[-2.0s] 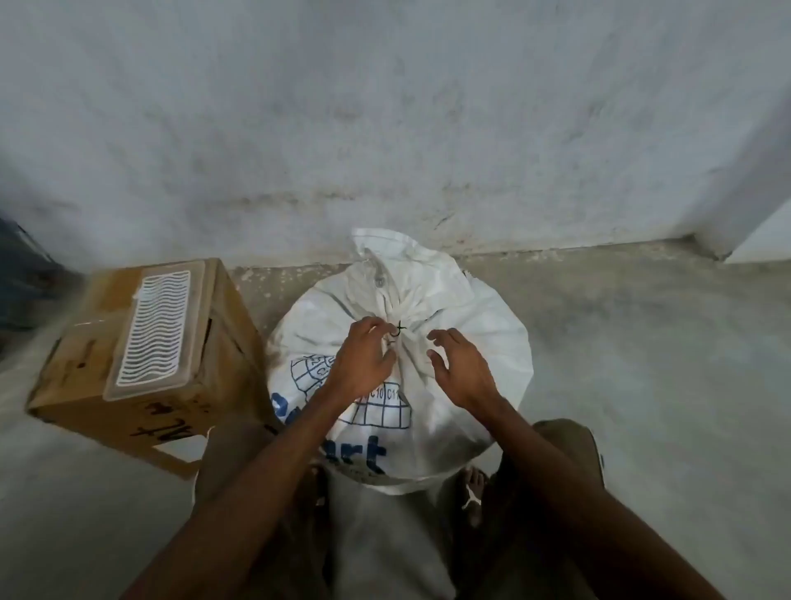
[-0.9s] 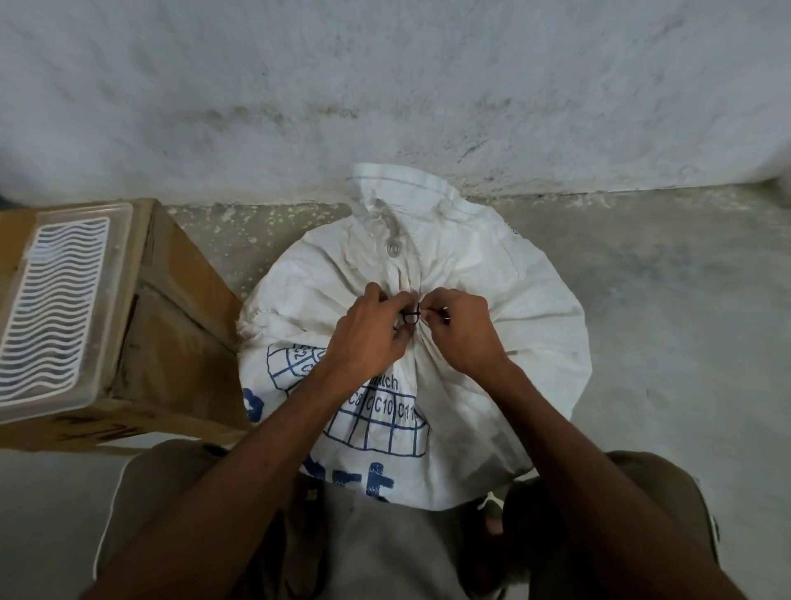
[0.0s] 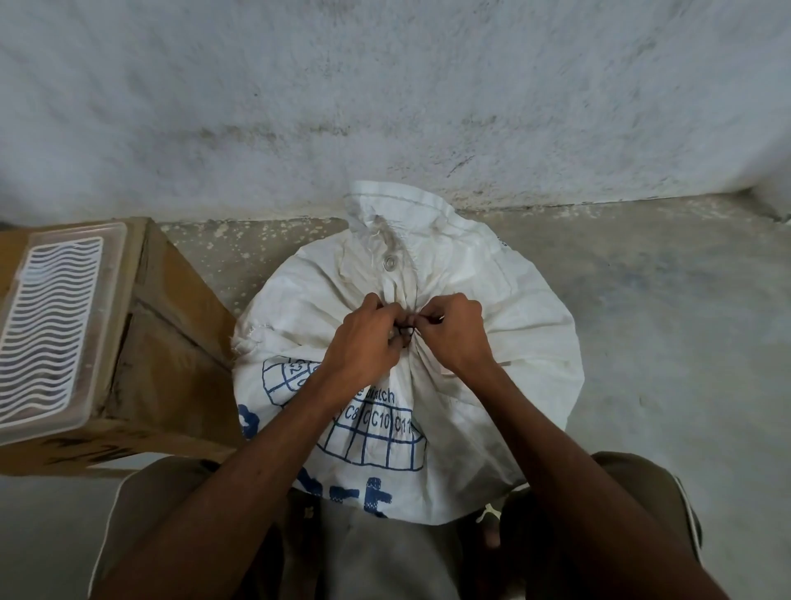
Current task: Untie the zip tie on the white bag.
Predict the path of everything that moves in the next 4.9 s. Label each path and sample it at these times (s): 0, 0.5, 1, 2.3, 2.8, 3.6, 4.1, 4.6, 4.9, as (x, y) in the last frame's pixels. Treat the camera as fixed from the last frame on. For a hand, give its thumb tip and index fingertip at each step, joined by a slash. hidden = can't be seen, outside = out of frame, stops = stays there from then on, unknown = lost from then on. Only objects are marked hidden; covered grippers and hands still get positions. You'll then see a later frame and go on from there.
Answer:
black zip tie: (410, 322) (402, 329) (408, 329) (407, 327) (387, 322) (375, 317) (373, 309) (385, 309) (391, 308)
left hand: (402, 334)/(403, 320) (405, 328)/(402, 321) (401, 336)/(409, 320) (404, 327)/(404, 317) (378, 310)/(370, 313) (356, 311)/(363, 320) (359, 313)/(366, 312) (371, 325)/(379, 314) (379, 319)/(384, 309)
right hand: (422, 317)/(420, 323) (416, 322)/(427, 337) (425, 322)/(426, 335) (420, 306)/(420, 324) (402, 327)/(397, 325) (385, 319)/(385, 314) (394, 309)/(392, 310) (406, 316)/(400, 312) (418, 323)/(404, 312)

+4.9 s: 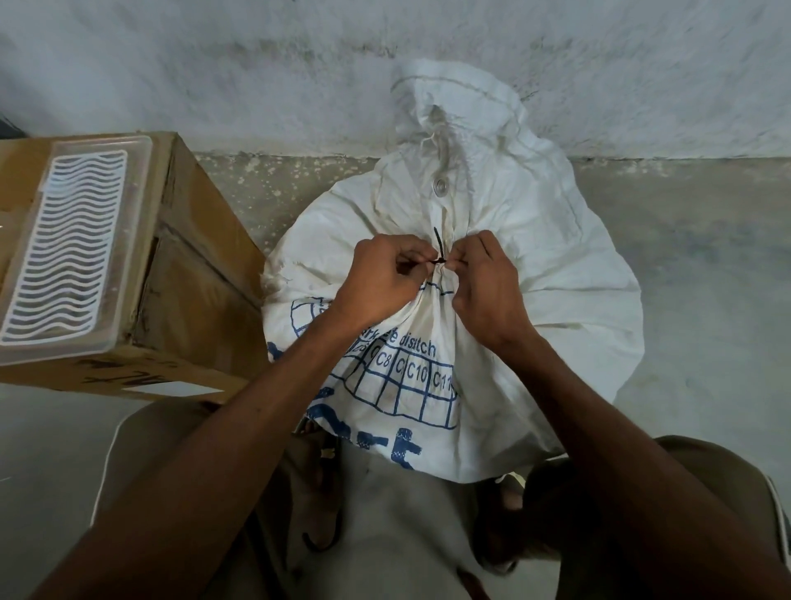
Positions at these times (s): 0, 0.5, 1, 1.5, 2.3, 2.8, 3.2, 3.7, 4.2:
black zip tie: (440, 255) (447, 253) (444, 263) (444, 259) (445, 255) (440, 251) (458, 249) (458, 241) (419, 315)
left hand: (425, 267)/(432, 255) (427, 268)/(433, 260) (423, 271)/(429, 267) (425, 265)/(428, 264) (431, 266)/(432, 260) (424, 258)/(424, 252) (410, 245)/(415, 247) (407, 250)/(403, 225) (422, 377)/(426, 342)
right hand: (468, 274)/(454, 261) (455, 260)/(452, 257) (466, 266)/(458, 263) (465, 268)/(459, 263) (461, 264)/(459, 257) (460, 264)/(459, 258) (463, 261)/(463, 256) (458, 256)/(459, 257) (418, 293)/(418, 287)

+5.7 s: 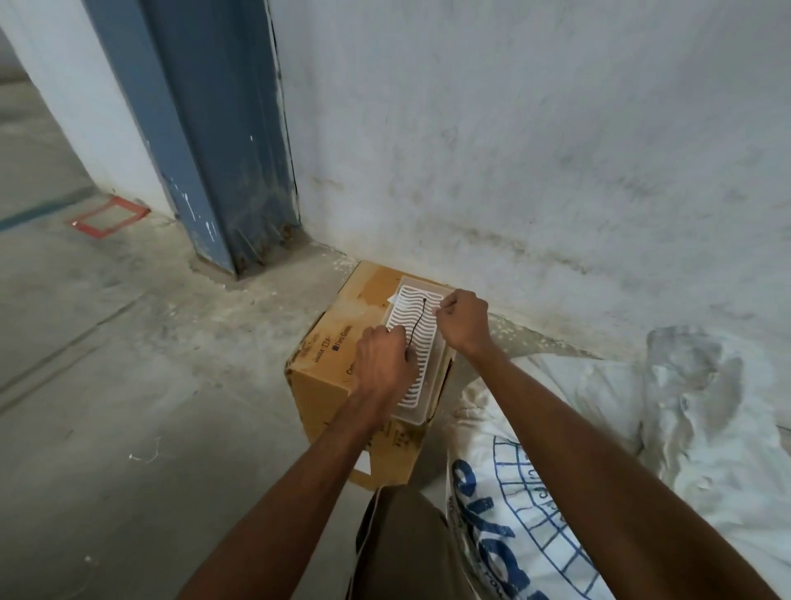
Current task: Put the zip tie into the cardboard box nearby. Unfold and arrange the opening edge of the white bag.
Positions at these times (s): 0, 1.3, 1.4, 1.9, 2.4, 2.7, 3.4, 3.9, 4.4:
black zip tie: (415, 327) (410, 352) stops
white woven bag with blue print: (630, 470) (624, 509) (627, 511) (633, 500) (645, 519) (656, 554) outside outside outside
left hand: (410, 346)/(404, 347) (680, 471)/(665, 468) (682, 473)/(665, 470) (660, 445)/(646, 454) (709, 502)/(701, 498) (726, 563)/(710, 549) outside outside outside
right hand: (440, 310)/(441, 312) (689, 487)/(695, 490) (690, 477)/(697, 491) (729, 488)/(738, 501) (723, 514)/(725, 541) (734, 599)/outside outside outside outside

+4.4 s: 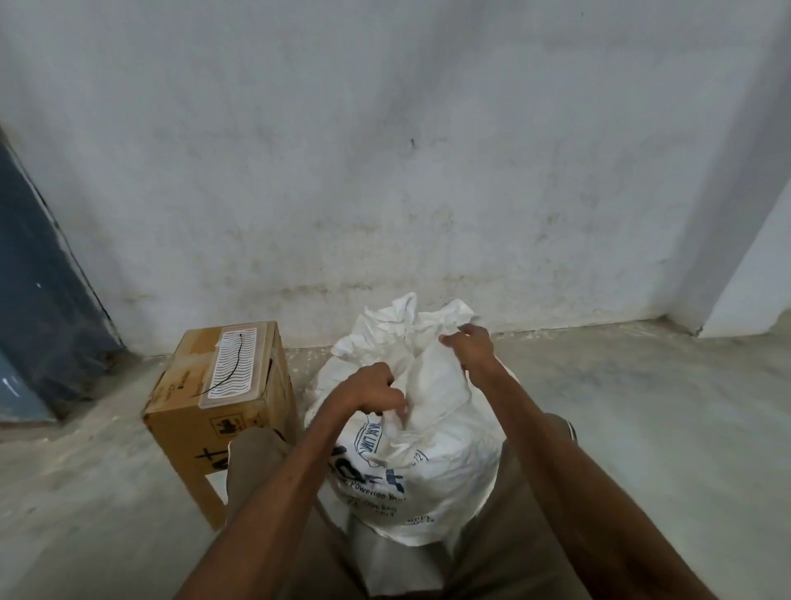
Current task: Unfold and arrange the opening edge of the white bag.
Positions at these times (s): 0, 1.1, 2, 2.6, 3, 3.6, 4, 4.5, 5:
white woven bag with blue print: (414, 423) (421, 371) (415, 366) (420, 363) (418, 366) (423, 356) (424, 361) (413, 355) (406, 356)
left hand: (404, 410)/(390, 403) (441, 274)/(432, 267) (436, 271)/(428, 256) (440, 235)/(442, 226) (395, 287)/(374, 290) (396, 289)/(387, 268) (357, 298)/(351, 289) (372, 235)/(363, 230) (351, 254)/(340, 240)
right hand: (441, 340)/(450, 336) (453, 273)/(466, 258) (456, 243)/(464, 243) (442, 252)/(447, 208) (468, 227)/(475, 215) (439, 232)/(445, 234) (479, 225)/(484, 231) (424, 260)/(439, 223) (435, 242)/(439, 239)

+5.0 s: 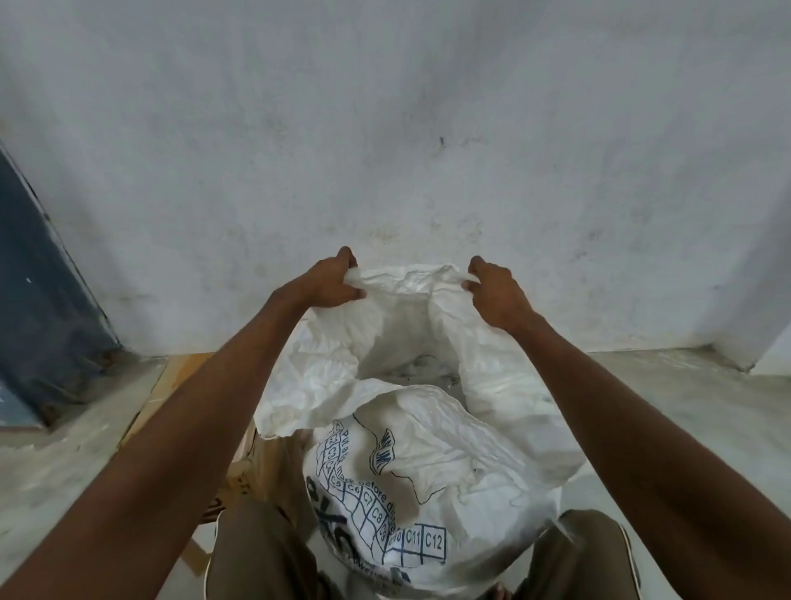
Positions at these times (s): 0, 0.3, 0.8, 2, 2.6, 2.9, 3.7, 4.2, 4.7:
white woven bag with blue print: (424, 427) (435, 431) (446, 431) (449, 417) (448, 438) (447, 441) (460, 450) (476, 445) (481, 448)
left hand: (362, 292)/(350, 271) (374, 290)/(375, 285) (416, 296)/(414, 291) (429, 277)/(415, 299) (406, 314)/(410, 318) (401, 302)/(399, 316) (449, 321)/(440, 325) (492, 317)/(495, 333) (531, 323)/(519, 344)
right hand: (468, 282)/(474, 278) (460, 274)/(462, 275) (496, 281)/(498, 298) (463, 303)/(467, 305) (478, 311)/(476, 329) (456, 305)/(470, 301) (488, 335)/(505, 342) (514, 308)/(523, 346) (556, 307)/(537, 344)

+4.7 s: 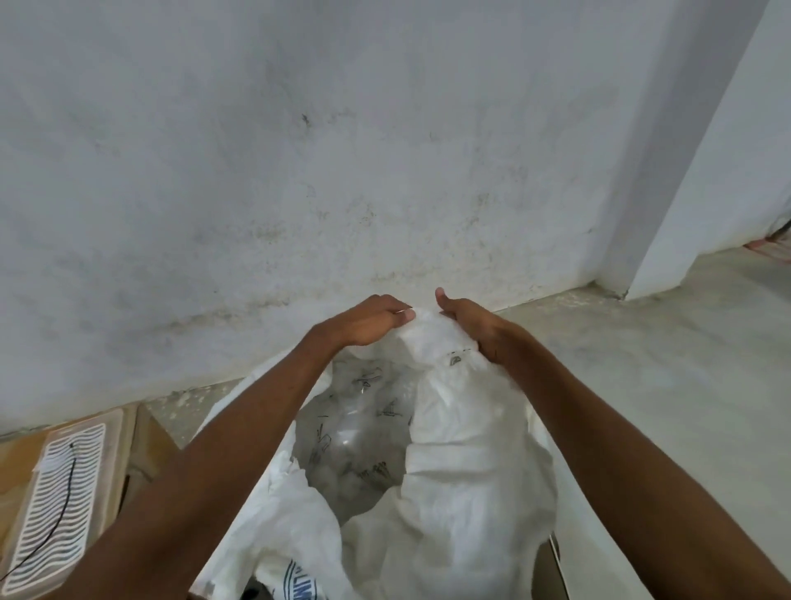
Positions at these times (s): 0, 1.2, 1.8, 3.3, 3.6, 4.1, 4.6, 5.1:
white woven bag with blue print: (383, 464) (383, 469) (373, 480) (345, 498) (330, 530) (335, 536) (327, 510) (340, 506)
left hand: (414, 313)/(408, 336) (431, 316)/(416, 333) (445, 329)/(415, 347) (446, 458)/(418, 382) (354, 422)/(359, 412) (358, 479)/(347, 407) (267, 458)/(256, 442) (310, 504)/(298, 477)
right hand: (436, 291)/(424, 333) (437, 337)/(460, 357) (450, 354)/(465, 387) (470, 334)/(437, 354) (424, 371)/(477, 346) (415, 399)/(414, 392) (383, 487)/(348, 402) (365, 447)/(345, 438)

